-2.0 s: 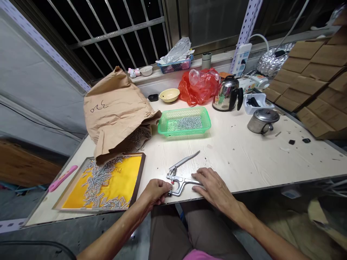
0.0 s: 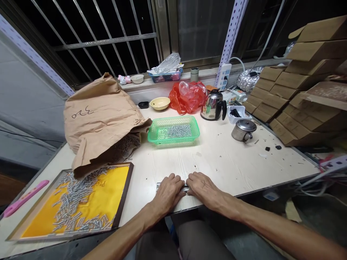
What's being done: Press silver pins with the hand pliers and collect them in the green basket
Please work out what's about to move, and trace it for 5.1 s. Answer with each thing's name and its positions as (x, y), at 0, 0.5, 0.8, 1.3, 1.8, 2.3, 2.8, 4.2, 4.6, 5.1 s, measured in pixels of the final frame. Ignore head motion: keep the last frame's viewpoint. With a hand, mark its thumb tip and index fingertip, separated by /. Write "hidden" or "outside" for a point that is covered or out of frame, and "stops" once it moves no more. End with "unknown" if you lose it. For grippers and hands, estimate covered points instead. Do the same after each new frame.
silver hand pliers: (183, 188) (179, 182) (170, 187) (168, 189) (170, 192) (170, 192) (168, 191) (172, 183) stops
left hand: (186, 191)/(183, 190) (182, 193)/(183, 184) (185, 201)/(188, 201) (185, 208)/(189, 197) (103, 233)/(111, 222) (73, 227)/(79, 226) (75, 221)/(77, 225) (170, 190)/(163, 198) (163, 193)/(160, 197) (156, 198)/(159, 201)
right hand: (189, 189)/(189, 188) (186, 187)/(183, 178) (186, 169)/(186, 171) (158, 194)/(160, 197) (151, 198)/(152, 203) (159, 138)/(160, 133) (174, 197)/(170, 191) (185, 181)/(183, 183) stops

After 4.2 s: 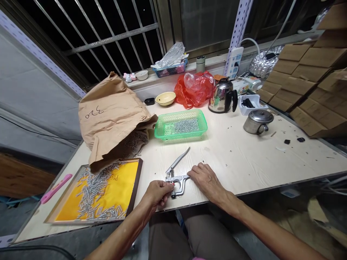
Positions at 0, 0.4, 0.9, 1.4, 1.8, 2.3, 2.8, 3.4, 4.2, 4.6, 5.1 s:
silver hand pliers: (181, 177) (181, 177) (181, 177) (181, 177) (181, 177) (182, 177) (181, 177) (181, 177) (190, 174) (191, 176) (179, 183)
small silver pin: (173, 188) (170, 187) (172, 188) (173, 189) (173, 189) (174, 188) (173, 189) (173, 190) hidden hidden (171, 196)
left hand: (178, 184)/(172, 191) (171, 187)/(168, 190) (164, 191)/(167, 194) (174, 182)/(171, 189) (176, 184)/(169, 193) (177, 185)/(172, 195) (177, 186)/(172, 193) (173, 185)/(169, 194) (190, 181)/(188, 170) (191, 180)/(188, 176) (204, 195)/(207, 186)
right hand: (193, 175)/(191, 178) (193, 175)/(191, 178) (194, 175)/(191, 179) (194, 175)/(191, 178) (194, 175)/(192, 178) (194, 175)/(192, 178) (192, 180)/(182, 155) (192, 178)/(187, 166) (197, 179)/(196, 170) (196, 179)/(197, 175) (193, 160)/(195, 162)

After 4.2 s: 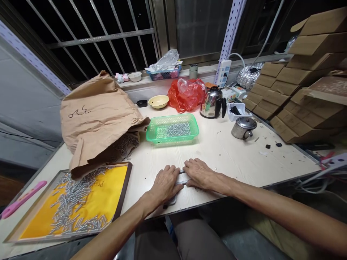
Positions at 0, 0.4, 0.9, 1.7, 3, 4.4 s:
silver hand pliers: (182, 178) (183, 181) (171, 189) (164, 197) stops
small silver pin: hidden hidden hidden hidden (83, 221) (102, 214)
left hand: (182, 186)/(180, 175) (182, 185)/(179, 181) (195, 200)/(199, 191) (191, 196)/(195, 194) (85, 220)/(88, 219) (106, 215)/(108, 212)
right hand: (188, 184)/(188, 175) (188, 183)/(189, 180) (185, 165)/(187, 166) (142, 202)/(143, 207) (105, 213)/(95, 210) (131, 202)/(122, 198)

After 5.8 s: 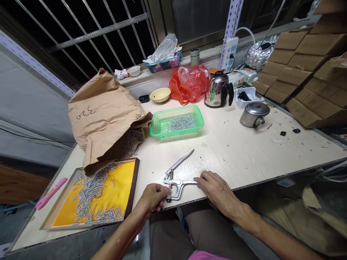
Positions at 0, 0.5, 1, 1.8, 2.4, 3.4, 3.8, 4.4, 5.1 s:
silver hand pliers: (181, 181) (180, 183) (180, 182) (190, 178) (189, 175) (163, 192) (163, 192) (175, 183) (178, 179)
left hand: (175, 188)/(169, 196) (176, 192)/(170, 200) (175, 191)/(169, 201) (188, 185)/(189, 167) (192, 175)/(189, 173) (115, 217)/(121, 210) (109, 193)/(111, 197) (119, 184)/(119, 186) (171, 187)/(167, 194)
right hand: (201, 185)/(197, 185) (194, 193)/(183, 162) (190, 187)/(185, 167) (197, 188)/(191, 169) (193, 174)/(195, 172) (167, 198)/(165, 205) (166, 124)/(164, 119) (196, 188)/(191, 187) (198, 179)/(196, 184)

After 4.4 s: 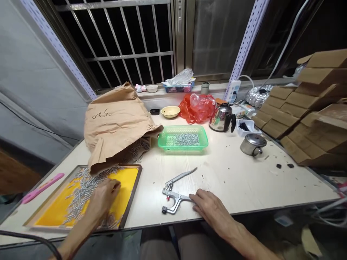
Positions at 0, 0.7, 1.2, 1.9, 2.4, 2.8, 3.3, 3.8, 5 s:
silver hand pliers: (178, 195) (181, 192) (182, 191) (182, 192) (183, 194) (181, 194) (183, 191) (190, 191) (176, 203)
small silver pin: hidden (170, 203) (171, 202) (171, 203) (172, 206) (171, 206) hidden hidden (166, 218)
left hand: (122, 188)/(121, 190) (174, 199)/(168, 206) (177, 197)/(168, 207) (178, 202)/(169, 209) (179, 204)/(170, 212) (177, 204)/(169, 211) (180, 200)/(182, 187) (189, 200)/(189, 186) (199, 216)/(204, 210)
right hand: (197, 205)/(191, 203) (199, 196)/(197, 201) (199, 196)/(197, 199) (200, 196)/(197, 201) (192, 204)/(184, 172) (189, 201)/(182, 176) (188, 200)/(187, 186) (195, 201)/(193, 186) (188, 177)/(191, 177)

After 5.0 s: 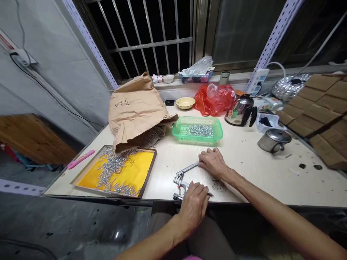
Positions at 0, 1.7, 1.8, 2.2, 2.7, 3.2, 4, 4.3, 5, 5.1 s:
silver hand pliers: (188, 181) (187, 183) (187, 183) (191, 180) (199, 179) (196, 177) (195, 176) (196, 177) (204, 175) (204, 173)
small silver pin: hidden hidden hidden (178, 179) (191, 187) (187, 185) (187, 185) (188, 185) hidden hidden
left hand: (209, 194)/(214, 190) (120, 172)/(120, 175) (121, 170)/(120, 173) (180, 179)/(176, 184) (189, 182)/(184, 190) (192, 184)/(185, 190) (192, 182)/(185, 190) (192, 181)/(188, 183) (204, 176)/(204, 174) (204, 175)/(203, 174)

